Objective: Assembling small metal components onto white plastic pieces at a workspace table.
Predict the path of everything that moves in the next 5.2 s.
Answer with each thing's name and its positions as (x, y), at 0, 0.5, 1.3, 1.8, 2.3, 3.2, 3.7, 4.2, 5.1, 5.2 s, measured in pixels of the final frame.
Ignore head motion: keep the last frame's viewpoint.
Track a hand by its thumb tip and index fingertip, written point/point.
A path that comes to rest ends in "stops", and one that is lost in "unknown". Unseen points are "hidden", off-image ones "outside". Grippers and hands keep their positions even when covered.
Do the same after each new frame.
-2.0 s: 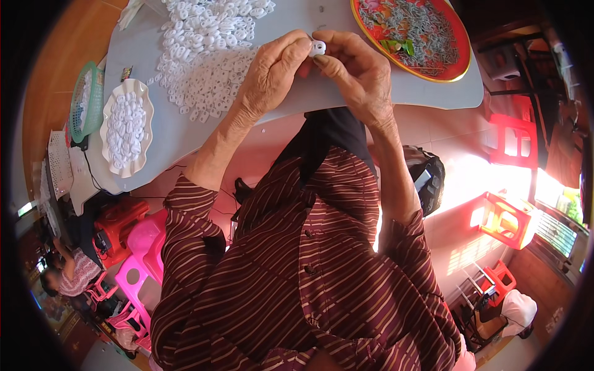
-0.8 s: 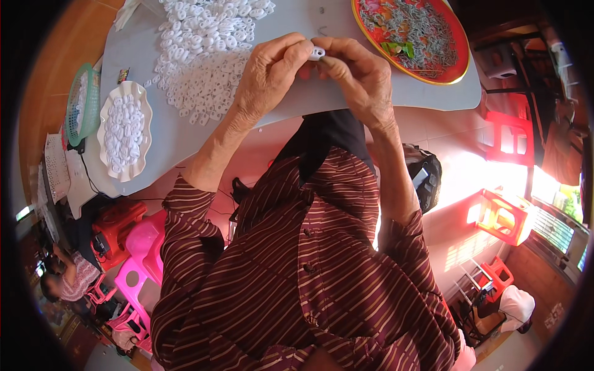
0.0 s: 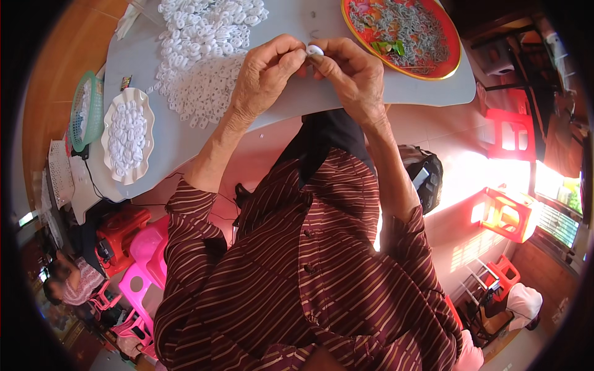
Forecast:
white plastic piece: hidden hidden hidden hidden (262, 24) (271, 35) hidden hidden hidden hidden
left hand: (301, 51)/(302, 57) (221, 29)/(244, 30) (207, 34)/(228, 30) (243, 32)/(257, 31) (254, 30)/(262, 27) (257, 32)/(270, 37) (251, 31)/(259, 29) (252, 33)/(260, 28) (256, 33)/(263, 29) (258, 33)/(265, 30)
right hand: (317, 58)/(313, 49) outside (280, 15)/(280, 12) (271, 16)/(271, 14) (273, 31)/(271, 25) (273, 26)/(269, 26) (287, 25)/(286, 26) (295, 43)/(291, 43) (297, 34)/(306, 33) (299, 37)/(304, 34)

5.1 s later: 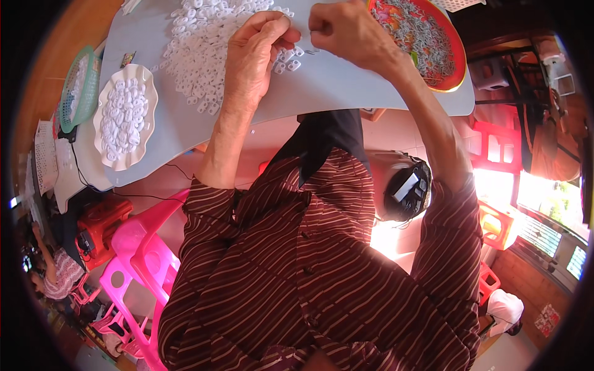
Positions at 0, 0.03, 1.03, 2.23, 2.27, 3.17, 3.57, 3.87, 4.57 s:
left hand: (283, 21)/(290, 18) (285, 21)/(292, 19) (332, 55)/(335, 57) (334, 57)/(336, 61) (334, 57)/(337, 61) (313, 44)/(319, 43) (282, 45)/(293, 38) (277, 41)/(286, 34) (264, 16)/(270, 8)
right hand: (318, 29)/(325, 30) (321, 33)/(325, 30) (347, 49)/(341, 46) (345, 51)/(343, 45) (345, 51)/(342, 47) (346, 50)/(342, 50) (346, 50)/(342, 50) (342, 53)/(341, 52) (343, 54)/(340, 53)

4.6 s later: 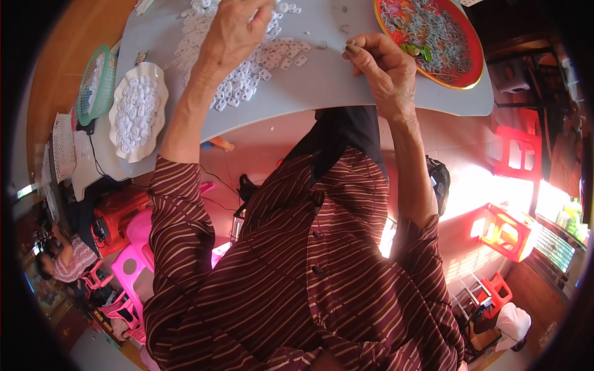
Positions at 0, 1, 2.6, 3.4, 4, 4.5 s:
white plastic piece: hidden (284, 10) (345, 31) (348, 37) (348, 46) (353, 53)
left hand: (272, 13)/(278, 5) (285, 14)/(291, 3) (333, 29)/(341, 28) (342, 38)/(340, 44) (340, 38)/(331, 47) (343, 45)/(340, 56)
right hand: (352, 49)/(350, 48) (351, 51)/(350, 49) (352, 46)/(354, 38) (355, 46)/(357, 30) (343, 54)/(349, 41) (346, 59)/(356, 54)

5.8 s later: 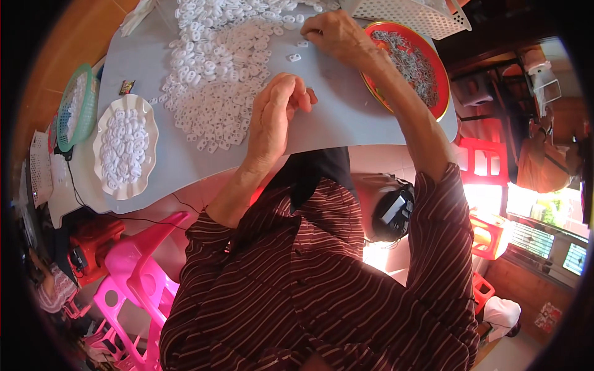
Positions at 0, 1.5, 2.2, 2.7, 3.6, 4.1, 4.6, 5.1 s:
left hand: (288, 77)/(302, 95) (312, 75)/(312, 77) (316, 59)/(320, 67) (310, 63)/(316, 70) (308, 61)/(315, 68) (292, 53)/(296, 60) (282, 45)/(290, 50) (278, 47)/(286, 51)
right hand: (311, 35)/(309, 32) (338, 63)/(333, 58) (332, 57)/(325, 56) (322, 60)/(320, 62) (323, 62)/(317, 63) (319, 49)/(317, 44) (299, 36)/(302, 33) (304, 43)/(300, 38)

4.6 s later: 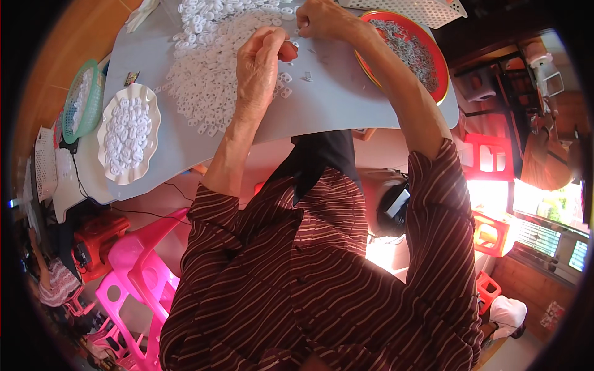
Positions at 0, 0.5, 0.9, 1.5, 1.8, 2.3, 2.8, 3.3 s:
left hand: (281, 32)/(290, 37) (277, 34)/(287, 39) (282, 34)/(290, 38) (286, 37)/(292, 37) (284, 38)/(291, 41) (288, 43)/(291, 44) (288, 41)/(293, 40) (293, 42)/(296, 40)
right hand: (300, 28)/(303, 25) (305, 33)/(301, 28) (301, 27)/(298, 24) (323, 39)/(317, 35) (327, 67)/(321, 65) (322, 67)/(321, 66) (325, 69)/(324, 70) (323, 71)/(319, 67)

